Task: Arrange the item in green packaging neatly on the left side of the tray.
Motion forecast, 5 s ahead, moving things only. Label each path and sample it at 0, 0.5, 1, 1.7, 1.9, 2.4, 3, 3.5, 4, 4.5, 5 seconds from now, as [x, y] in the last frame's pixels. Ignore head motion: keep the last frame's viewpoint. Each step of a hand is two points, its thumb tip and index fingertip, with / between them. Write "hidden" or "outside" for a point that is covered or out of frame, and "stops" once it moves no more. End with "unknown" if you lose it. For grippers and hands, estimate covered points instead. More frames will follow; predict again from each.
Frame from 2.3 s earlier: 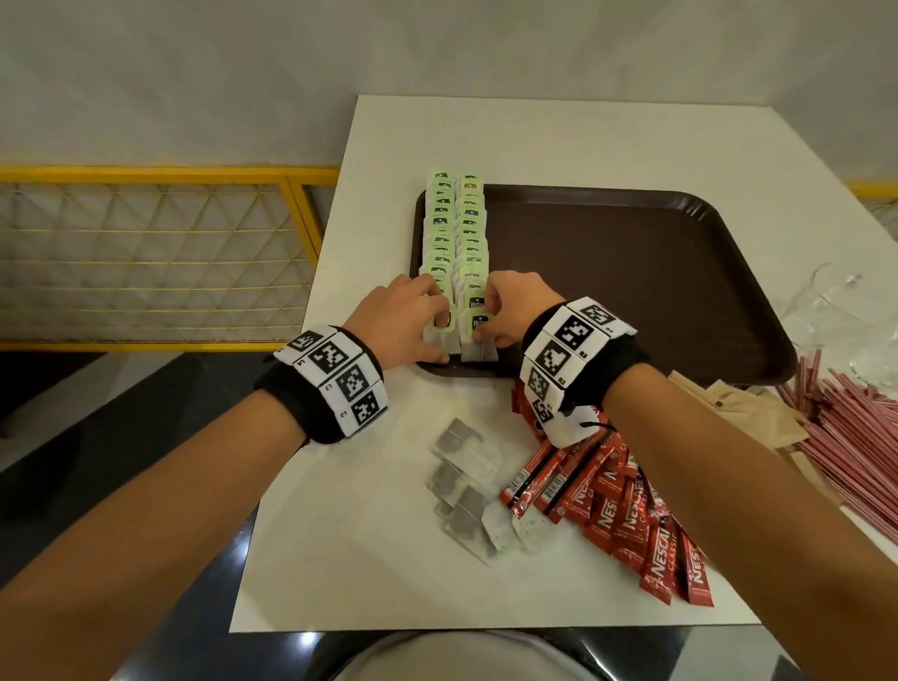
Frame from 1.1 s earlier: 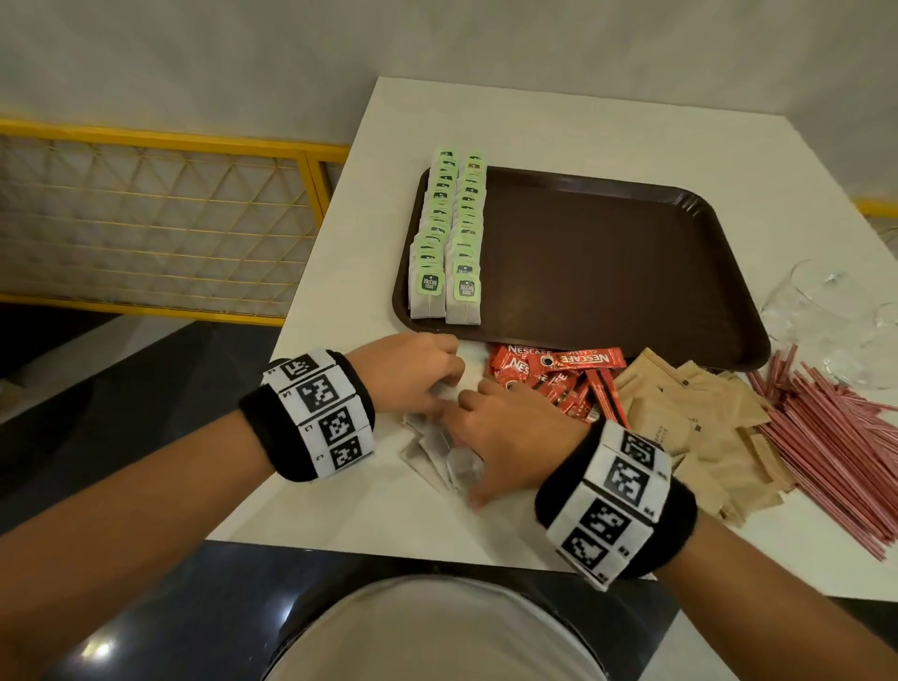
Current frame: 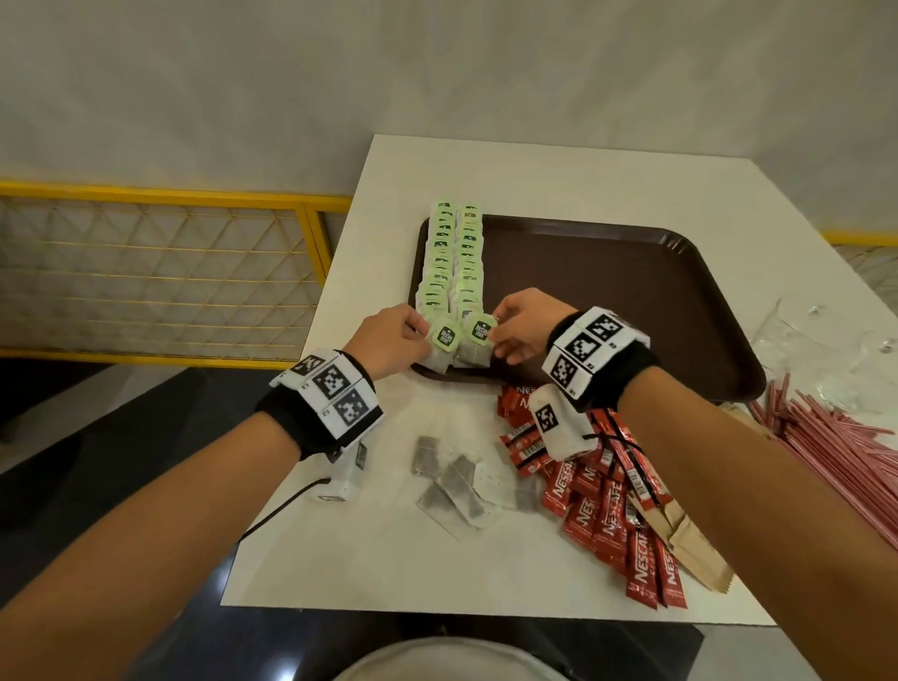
tea bag with green tag: hidden hidden hidden hidden hidden hidden hidden [470, 500] [452, 431] [429, 339] [434, 336]
tea bag with green tag: hidden hidden hidden hidden hidden hidden hidden hidden [489, 447] [485, 339] [479, 338]
left hand: [427, 343]/[427, 329] [449, 357]/[457, 310] [442, 344]/[437, 304] [450, 346]/[440, 312] [448, 347]/[437, 308] [447, 350]/[438, 305] [460, 499]/[462, 445] [473, 522]/[490, 475] [477, 436]/[477, 435] [420, 338]/[414, 330] [439, 352]/[441, 307]
right hand: [490, 340]/[488, 325] [477, 344]/[481, 317] [469, 360]/[485, 327] [471, 341]/[484, 320] [474, 337]/[481, 318] [470, 337]/[484, 313] [478, 480]/[484, 441] [493, 524]/[484, 464] [496, 455]/[512, 451] [491, 343]/[490, 338] [469, 359]/[478, 329]

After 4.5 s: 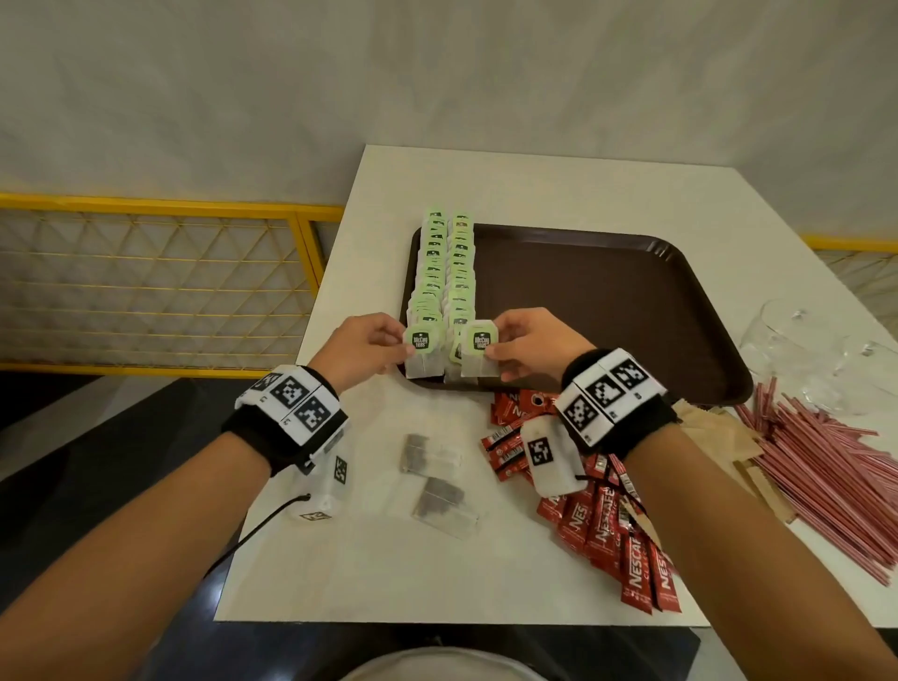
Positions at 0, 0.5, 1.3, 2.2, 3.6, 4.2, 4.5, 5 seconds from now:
tea bag with green tag: [478, 347] [472, 346] [466, 349] [464, 356] stops
tea bag with green tag: [427, 458] [427, 458] [427, 458] [427, 458] [427, 458] [428, 450] [422, 441] [415, 404]
tea bag with green tag: [446, 506] [446, 506] [446, 506] [446, 506] [446, 506] [437, 505] [431, 503] [426, 459]
left hand: [414, 347]/[408, 339] [433, 360]/[434, 316] [431, 353]/[434, 315] [439, 352]/[416, 285] [444, 348]/[412, 283] [431, 475]/[448, 440] [427, 452]/[441, 427] [401, 408]/[419, 406]
right hand: [484, 351]/[483, 346] [463, 367]/[471, 337] [467, 360]/[479, 334] [455, 358]/[462, 299] [459, 360]/[481, 302] [441, 529]/[440, 467] [436, 517]/[433, 460] [434, 463]/[429, 440]

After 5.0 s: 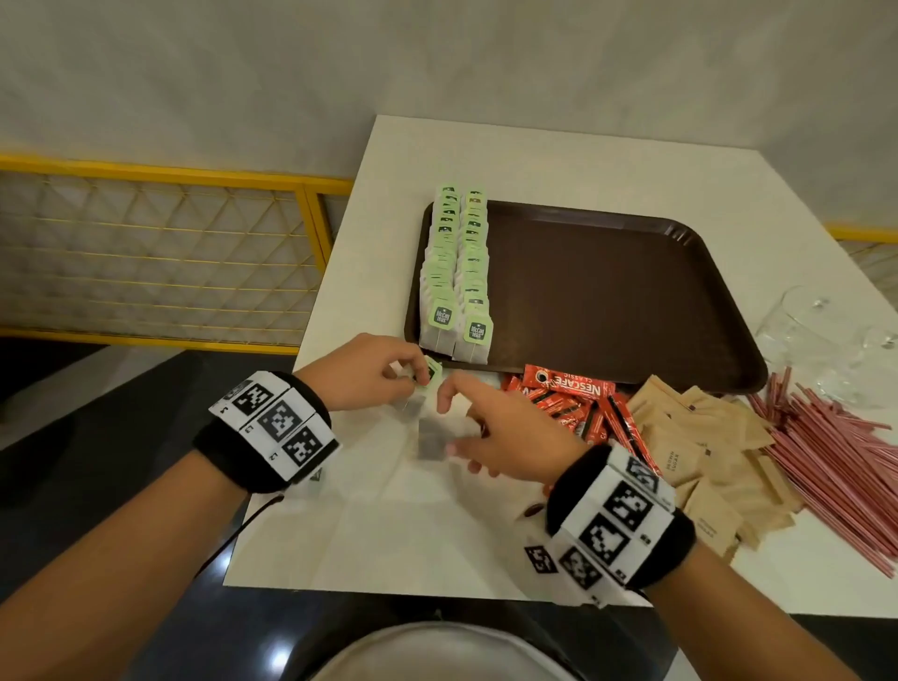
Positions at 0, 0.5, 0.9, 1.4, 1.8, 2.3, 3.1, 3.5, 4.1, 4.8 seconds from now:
tea bag with green tag: [425, 382] [440, 322] [443, 327] [444, 325] [446, 327] [446, 329] stops
tea bag with green tag: [435, 437] [478, 332] [476, 331] [475, 325] [476, 331] stops
left hand: [411, 385]/[429, 384] [431, 337]/[441, 313] [445, 334]/[441, 319] [447, 344]/[439, 317] [447, 346]/[437, 320] [443, 331]/[434, 315] [449, 311]/[412, 262] [450, 286]/[413, 252] [445, 260]/[413, 242] [442, 310]/[436, 249]
right hand: [443, 441]/[438, 418] [488, 328]/[480, 326] [469, 318]/[475, 317] [469, 348]/[479, 313] [470, 355]/[485, 319] [475, 334]/[496, 306] [478, 231]/[496, 261] [489, 215]/[496, 250] [502, 206]/[494, 240] [469, 297]/[498, 276]

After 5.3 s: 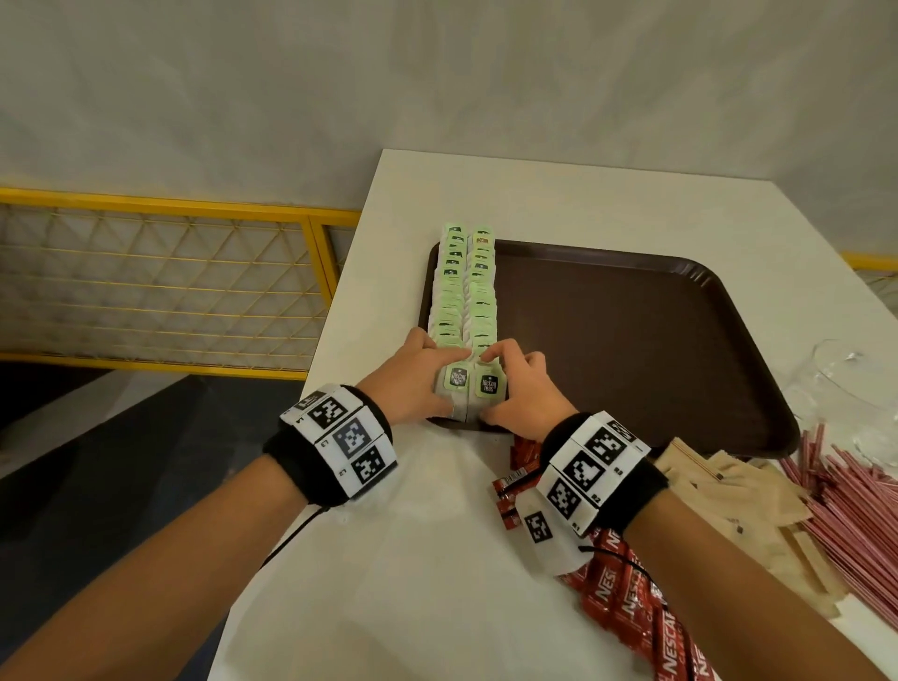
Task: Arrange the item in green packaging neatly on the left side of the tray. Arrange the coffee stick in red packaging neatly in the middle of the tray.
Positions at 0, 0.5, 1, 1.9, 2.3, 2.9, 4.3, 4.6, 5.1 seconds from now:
bunch of red coffee sticks: hidden hidden hidden hidden hidden hidden [564, 486] [575, 486] [543, 462]
small bunch of red coffee sticks: hidden hidden hidden hidden hidden hidden hidden [625, 502] [592, 487]
left hand: [455, 402]/[467, 344] [459, 400]/[464, 344] [457, 387]/[454, 320] [459, 361]/[417, 313] [463, 315]/[443, 290] [445, 224]/[445, 260] [571, 536]/[556, 449] [578, 542]/[560, 433] [527, 500]/[513, 466]
right hand: [483, 412]/[481, 362] [475, 411]/[488, 364] [463, 398]/[510, 333] [488, 303]/[510, 317] [487, 270]/[487, 302] [478, 220]/[483, 261] [609, 554]/[615, 459] [603, 550]/[607, 457] [589, 512]/[579, 461]

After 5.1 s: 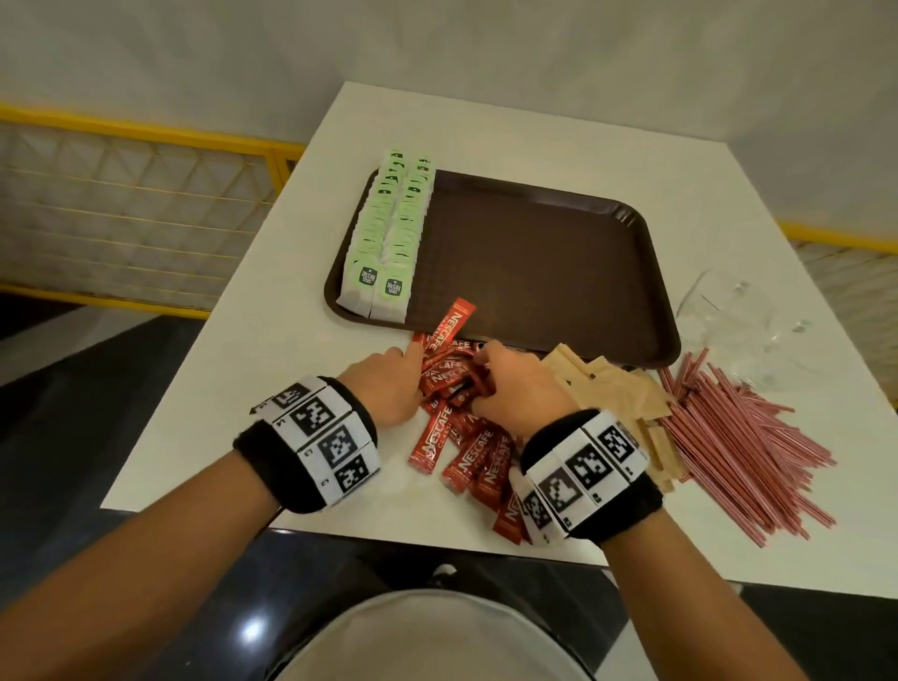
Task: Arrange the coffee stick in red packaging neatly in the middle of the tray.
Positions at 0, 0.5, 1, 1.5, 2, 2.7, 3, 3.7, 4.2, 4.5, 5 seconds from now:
bunch of red coffee sticks: [441, 358] [376, 334] [329, 298] [309, 235] [330, 221] [358, 265] [339, 291] [319, 287] [305, 267] [313, 248] [330, 198]
small bunch of red coffee sticks: [477, 376] [471, 381] [426, 348] [452, 288] [390, 276] hidden hidden hidden hidden hidden hidden
red Nescafe coffee stick: hidden hidden hidden hidden hidden hidden hidden [348, 323] [370, 286] [378, 269] [386, 235]
left hand: [420, 387]/[416, 362] [360, 346]/[360, 352] [347, 310]/[352, 323] [341, 262]/[347, 275] [345, 210]/[378, 236] [343, 214]/[384, 235] [370, 329]/[392, 295] [349, 300]/[372, 290] [334, 278]/[356, 272] [342, 265]/[359, 253] [357, 222]/[366, 211]
right hand: [469, 395]/[470, 356] [482, 394]/[450, 362] [421, 377]/[427, 342] [439, 266]/[436, 277] [359, 280]/[351, 272] [337, 230]/[321, 226] [302, 259]/[308, 243] [323, 272]/[325, 270] [382, 257]/[392, 234] [403, 248]/[403, 231] [433, 234]/[423, 227]

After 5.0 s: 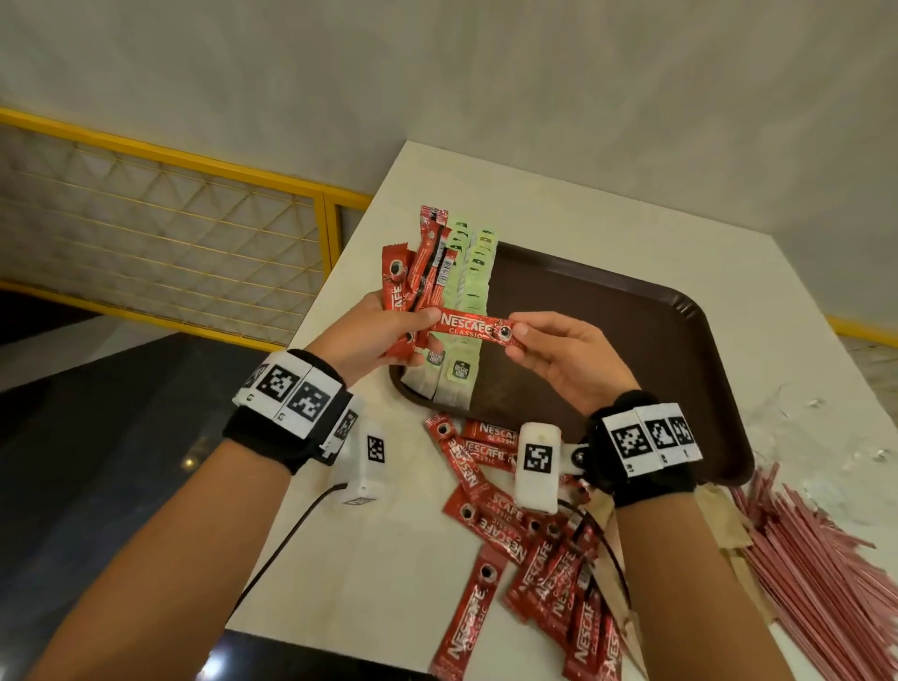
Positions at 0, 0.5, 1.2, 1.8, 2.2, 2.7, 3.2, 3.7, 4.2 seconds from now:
bunch of red coffee sticks: [418, 284] [457, 249] [453, 247] [474, 241] [448, 220] [471, 205] [498, 215] [518, 207] [511, 195]
red Nescafe coffee stick: [470, 326] [543, 267] [523, 268] hidden hidden hidden hidden hidden [540, 252]
red Nescafe coffee stick: hidden [483, 258] [477, 255] [500, 248] [507, 231] [516, 258] [538, 228] [551, 217] [522, 226]
left hand: [444, 311]/[452, 299] [489, 263]/[496, 261] [486, 256]/[489, 255] [501, 253]/[509, 248] [479, 225]/[491, 218] [493, 226]/[497, 216] [508, 229]/[508, 226] [528, 223]/[522, 226] [507, 212]/[502, 212]
right hand: [518, 329]/[510, 321] [571, 273]/[565, 266] [550, 266]/[556, 261] [501, 240]/[488, 237] [522, 246]/[533, 231] [511, 257]/[507, 237] [525, 216]/[527, 204] [537, 197]/[520, 200] [541, 228]/[534, 220]

